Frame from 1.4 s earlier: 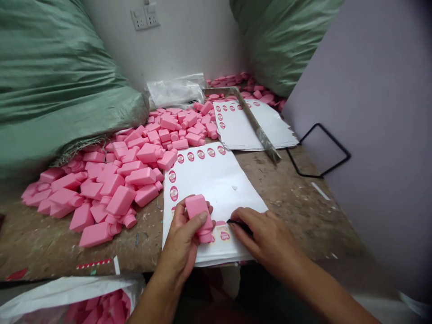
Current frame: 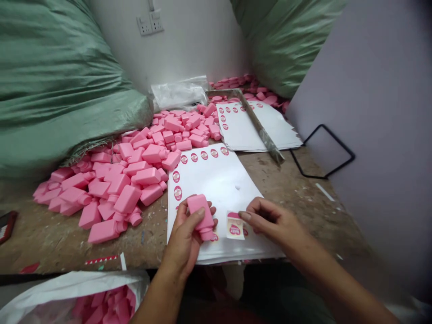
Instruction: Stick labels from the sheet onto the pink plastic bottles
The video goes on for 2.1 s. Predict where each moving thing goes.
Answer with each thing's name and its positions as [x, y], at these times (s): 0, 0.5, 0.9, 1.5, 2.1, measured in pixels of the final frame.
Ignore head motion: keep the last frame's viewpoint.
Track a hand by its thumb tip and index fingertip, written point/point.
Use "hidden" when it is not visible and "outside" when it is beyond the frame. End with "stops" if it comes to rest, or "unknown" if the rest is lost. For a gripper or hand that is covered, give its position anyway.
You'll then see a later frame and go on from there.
pink plastic bottle: [200, 216] [220, 233] [220, 234] [220, 235] [202, 265]
pink and cream label sticker: [235, 226] [226, 235] [225, 236] [225, 234] [203, 274]
left hand: [204, 207]/[198, 199] [197, 207]/[211, 200] [196, 210]/[211, 202] [225, 224]/[213, 205] [209, 299]/[197, 234]
right hand: [240, 212]/[252, 223] [235, 218]/[247, 232] [233, 219]/[245, 233] [229, 218]/[239, 229] [225, 217]/[229, 210]

